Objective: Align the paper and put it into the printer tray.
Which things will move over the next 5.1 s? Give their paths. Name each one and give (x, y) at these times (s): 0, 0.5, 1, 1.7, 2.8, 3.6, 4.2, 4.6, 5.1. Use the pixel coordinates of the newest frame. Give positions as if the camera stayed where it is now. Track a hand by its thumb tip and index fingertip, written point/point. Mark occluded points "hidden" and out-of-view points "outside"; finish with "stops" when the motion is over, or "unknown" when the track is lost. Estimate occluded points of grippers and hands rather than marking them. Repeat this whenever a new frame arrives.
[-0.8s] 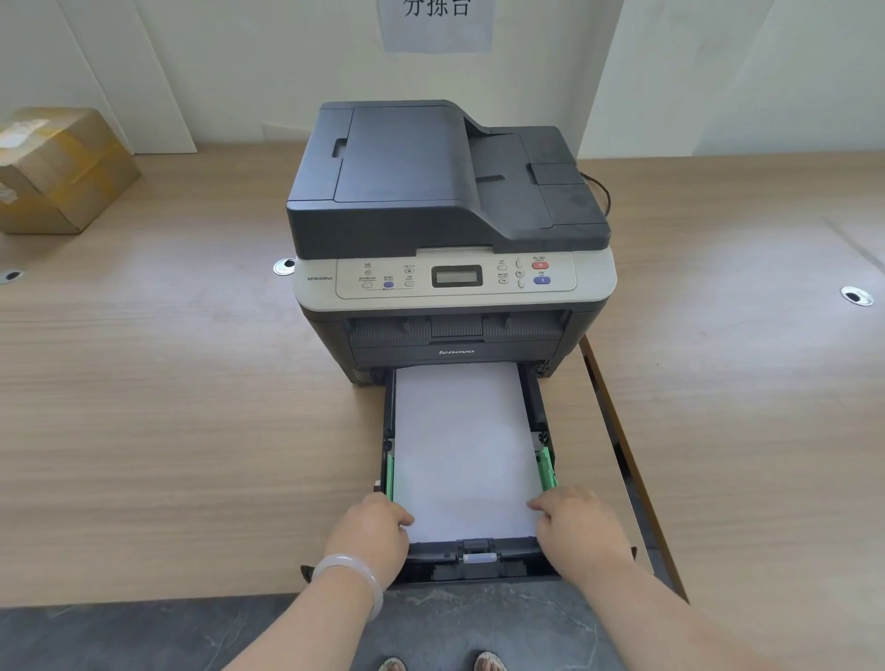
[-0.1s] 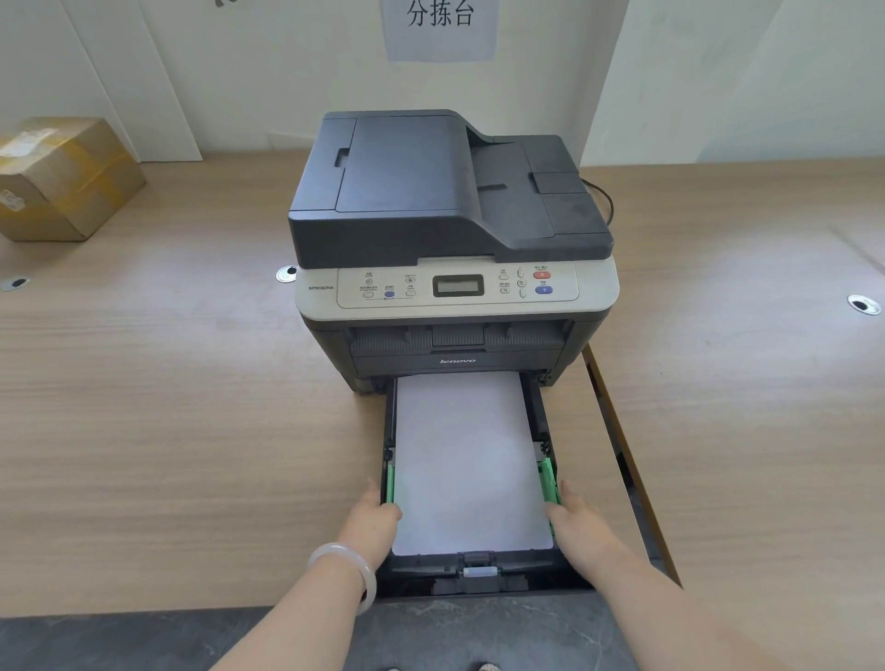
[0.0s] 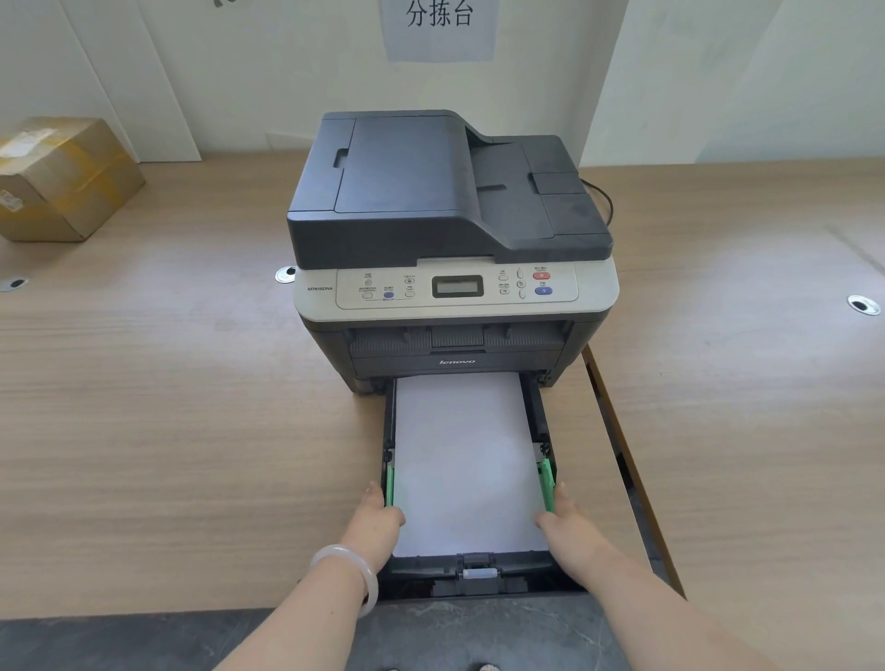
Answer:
left hand: (393, 520)/(372, 482) (393, 515)/(370, 479) (394, 503)/(367, 472) (390, 503)/(367, 474) (386, 515)/(380, 483) (387, 522)/(415, 512) (372, 530)/(384, 498) (386, 512)/(376, 485) (399, 596)/(393, 501)
right hand: (540, 515)/(555, 480) (547, 510)/(556, 481) (544, 501)/(557, 477) (544, 497)/(559, 471) (556, 511)/(558, 484) (554, 518)/(551, 482) (559, 520)/(555, 508) (542, 520)/(547, 494) (567, 583)/(542, 513)

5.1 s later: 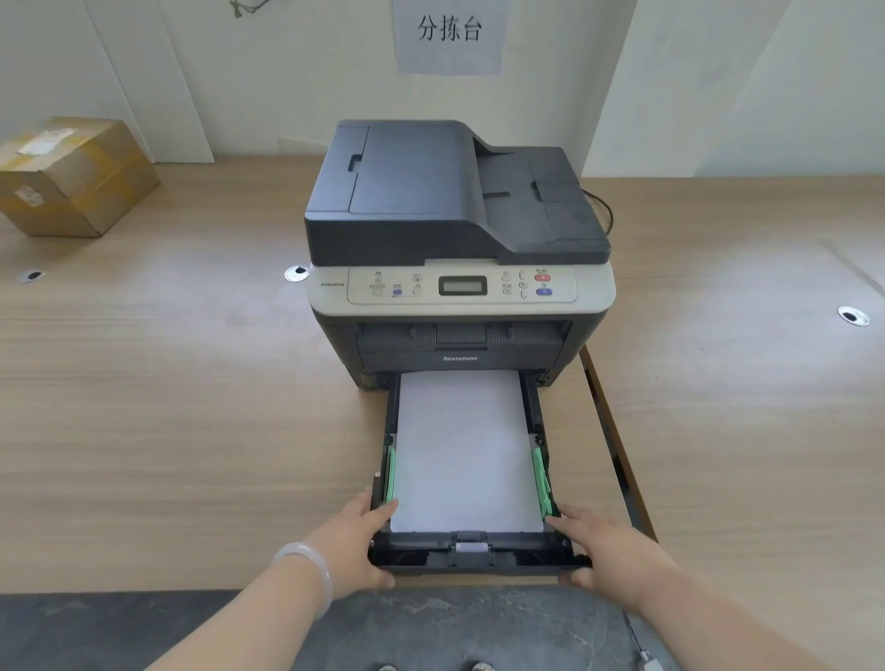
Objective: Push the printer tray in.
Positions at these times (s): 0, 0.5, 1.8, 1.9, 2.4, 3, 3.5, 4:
black printer paper tray: (465, 473) (464, 461) (464, 409) (464, 407) (464, 391) (462, 381) stops
stack of white paper: (463, 450) (464, 437) (461, 388) (461, 387) hidden hidden hidden hidden
left hand: (400, 579)/(396, 490) (403, 542)/(395, 468) (393, 426)/(327, 370) (393, 422)/(322, 367) (394, 398)/(349, 352) (393, 377)/(347, 363) (392, 378)/(351, 362) (390, 372)/(340, 336)
right hand: (561, 570)/(539, 504) (551, 538)/(544, 478) (540, 429)/(582, 386) (538, 425)/(580, 380) (534, 400)/(557, 355) (534, 378)/(562, 356) (533, 379)/(561, 358) (525, 378)/(563, 352)

